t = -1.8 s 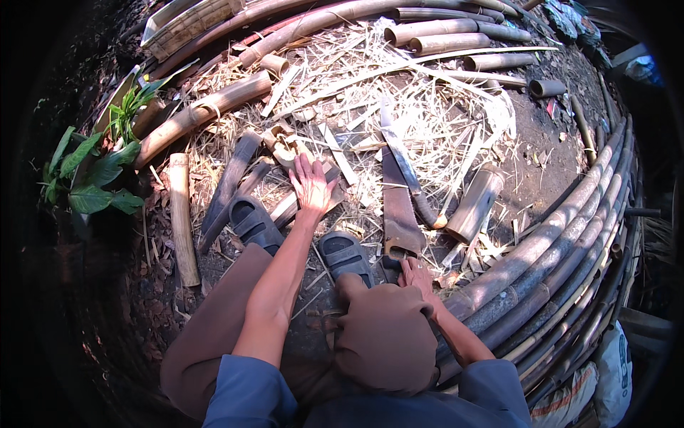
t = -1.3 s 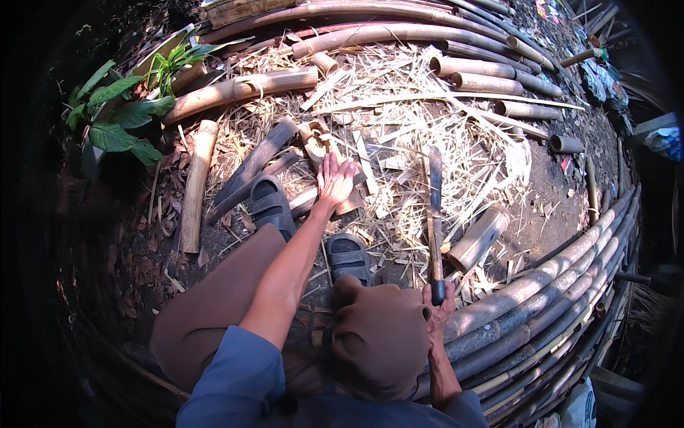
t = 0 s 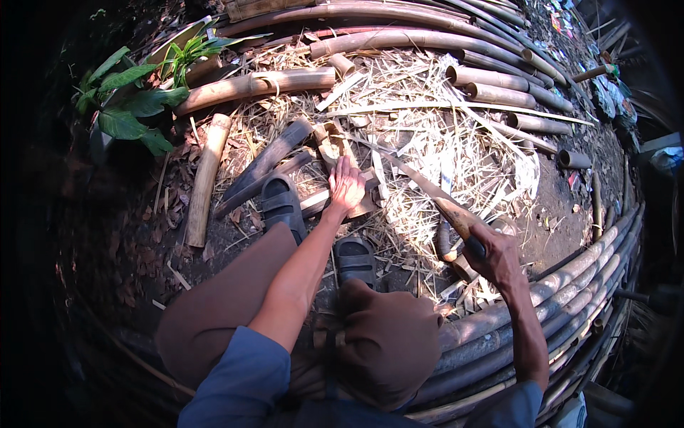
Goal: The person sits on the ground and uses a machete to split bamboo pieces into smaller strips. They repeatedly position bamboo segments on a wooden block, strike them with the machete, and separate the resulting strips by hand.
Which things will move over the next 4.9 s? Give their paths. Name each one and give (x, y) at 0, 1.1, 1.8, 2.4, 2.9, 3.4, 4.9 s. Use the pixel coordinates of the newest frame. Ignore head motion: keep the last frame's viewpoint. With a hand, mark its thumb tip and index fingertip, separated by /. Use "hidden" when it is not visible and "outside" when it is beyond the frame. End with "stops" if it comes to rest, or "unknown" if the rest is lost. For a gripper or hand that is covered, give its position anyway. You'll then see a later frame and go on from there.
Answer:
hand saw with black handle: (427, 190) (386, 222) (379, 208) (379, 198) (389, 229) (397, 240) (391, 233)
pale bamboo strip: (318, 198) (312, 201) (311, 202) (313, 202) (309, 203) stops
right hand: (466, 251)/(474, 238) (391, 250)/(402, 229) (388, 262)/(397, 239) (390, 247)/(398, 222) (403, 289)/(412, 265) (408, 302)/(419, 277) (398, 275)/(408, 253)

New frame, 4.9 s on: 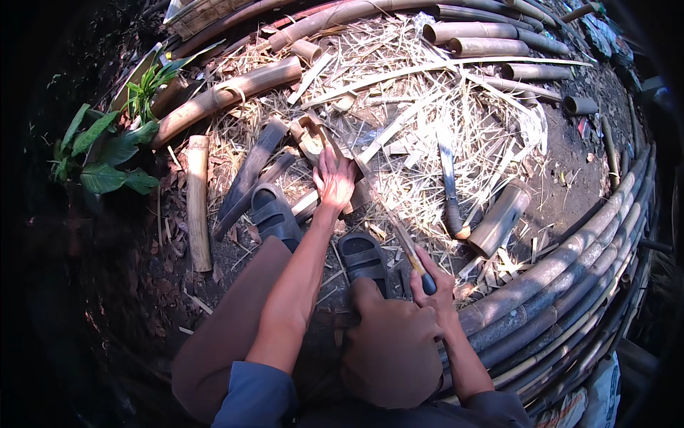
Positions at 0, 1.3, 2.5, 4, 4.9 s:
hand saw with black handle: (393, 221) (403, 237) (457, 187) (450, 182) (431, 188)
long flat bamboo strip: hidden hidden hidden (264, 171) (237, 177)
pale bamboo strip: (306, 203) (308, 198) (307, 194) (307, 194) (305, 241)
left hand: (352, 165)/(347, 158) (353, 162)/(347, 157) (362, 179)/(346, 149) (209, 216)/(226, 209) (241, 254)/(256, 241)
right hand: (408, 266)/(415, 241) (422, 293)/(429, 266) (443, 260)/(463, 238) (400, 237)/(403, 223) (354, 221)/(351, 197)

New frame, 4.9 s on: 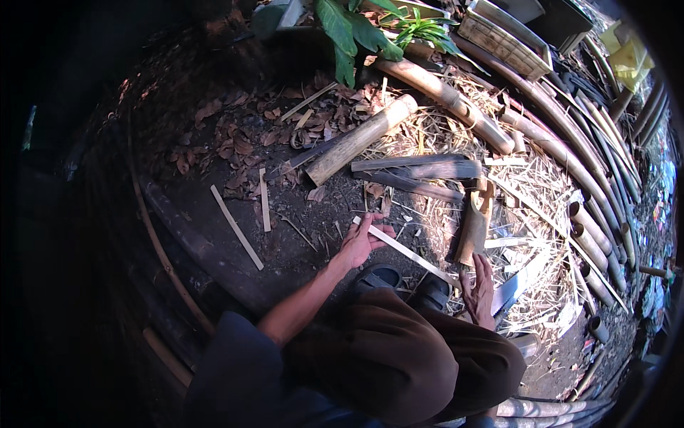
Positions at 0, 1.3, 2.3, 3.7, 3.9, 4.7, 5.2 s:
thick short bamboo segment: (524, 346) (524, 346) (524, 346) (465, 204) (474, 213) (465, 227) (465, 227)
notched bamboo support block: (474, 223) (474, 223) (474, 223) (482, 227) (476, 244) (476, 255) (476, 255)
pale bamboo strip: (404, 250) (442, 264) (479, 296) (492, 317) stops
left hand: (370, 212)/(384, 215) (367, 240)/(372, 243) (359, 247)/(362, 241) (460, 220)/(454, 184) (446, 231)/(461, 194) (420, 251)/(423, 225) (324, 240)/(320, 231)
right hand: (466, 275)/(476, 260) (441, 302)/(443, 297) (456, 322)/(461, 319) (455, 250)/(483, 245) (449, 269)/(481, 259) (471, 304)/(477, 298) (463, 323)/(465, 319)

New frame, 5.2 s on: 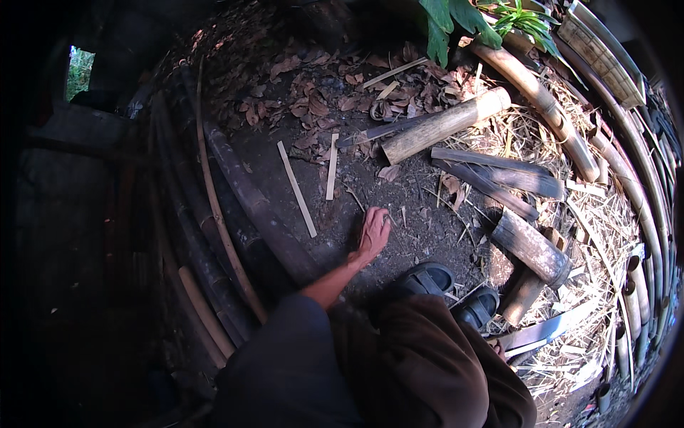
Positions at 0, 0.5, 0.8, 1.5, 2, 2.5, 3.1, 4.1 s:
short pale bamboo strip: (331, 167) (316, 158) (468, 210) (514, 229) (513, 225) (513, 225) (522, 230) (509, 223)
left hand: (385, 222)/(382, 213) (304, 180)/(302, 176) (420, 208)/(430, 199) (495, 219)/(493, 215) (494, 215)/(490, 211) (491, 212)/(488, 209) (509, 223)/(509, 205) (524, 269)/(547, 235)
right hand: (496, 344)/(500, 339) (488, 345)/(492, 340) (512, 284)/(526, 269) (528, 248)/(530, 234) (523, 242)/(530, 229) (524, 240)/(528, 231) (523, 243)/(530, 229) (559, 265)/(558, 267)

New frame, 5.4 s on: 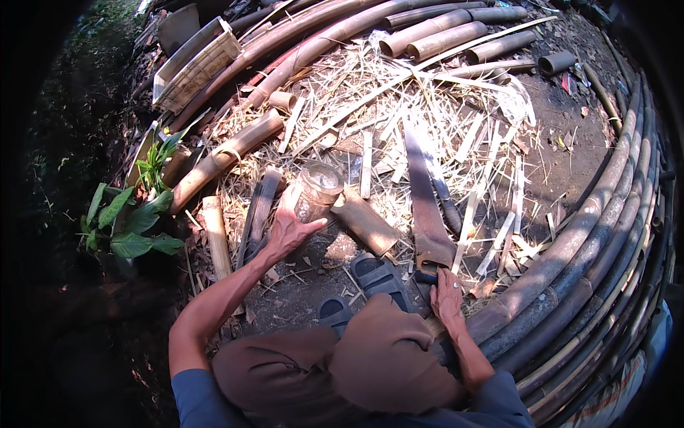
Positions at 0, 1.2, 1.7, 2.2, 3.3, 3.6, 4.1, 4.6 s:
hand saw with black handle: (425, 203) (388, 249) (346, 221) (354, 226) (343, 219) (338, 200) (325, 184) (319, 193)
thick short bamboo segment: (317, 193) (322, 202) (323, 204) (323, 202) (323, 203) (332, 199) (333, 199) (327, 201)
left hand: (323, 222)/(298, 183) (348, 211)/(317, 178) (348, 207)/(319, 179) (335, 190)/(324, 177) (351, 197)/(327, 175) (351, 194)/(333, 176) stops
right hand: (436, 288)/(438, 271) (397, 274)/(407, 247) (379, 276)/(381, 248) (392, 293)/(393, 263) (378, 273)/(377, 244) (360, 242)/(360, 215) (351, 233)/(352, 207) (349, 236)/(352, 213)

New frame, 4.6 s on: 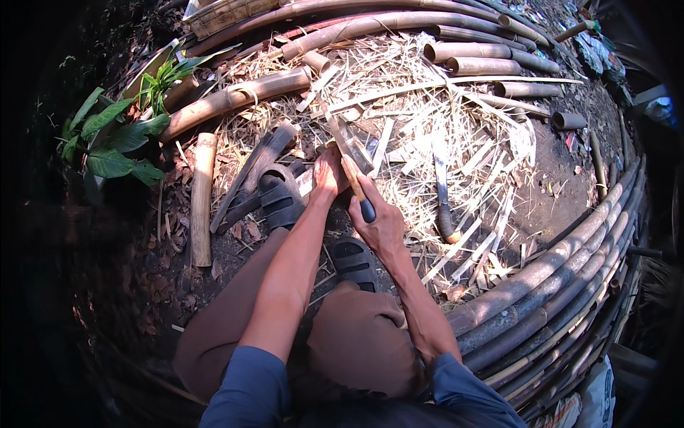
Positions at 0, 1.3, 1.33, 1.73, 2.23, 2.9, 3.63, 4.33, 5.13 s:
hand saw with black handle: (346, 160) (350, 154) (346, 171) (354, 153) (357, 178) (367, 217) (351, 193) (354, 190) (386, 223)
left hand: (354, 170)/(343, 150) (349, 167)/(340, 154) (348, 168)/(339, 157) (364, 168)/(351, 153) (354, 165)/(344, 150) (350, 171)/(338, 148) (338, 173)/(333, 153) (337, 166)/(330, 146) (350, 166)/(341, 142)
right hand: (360, 211)/(368, 190) (361, 218)/(367, 191) (362, 222)/(368, 196) (364, 196)/(372, 178) (368, 220)/(373, 195) (389, 289)/(396, 262) (369, 252)/(377, 225) (375, 250)/(382, 224) (407, 298)/(415, 271)

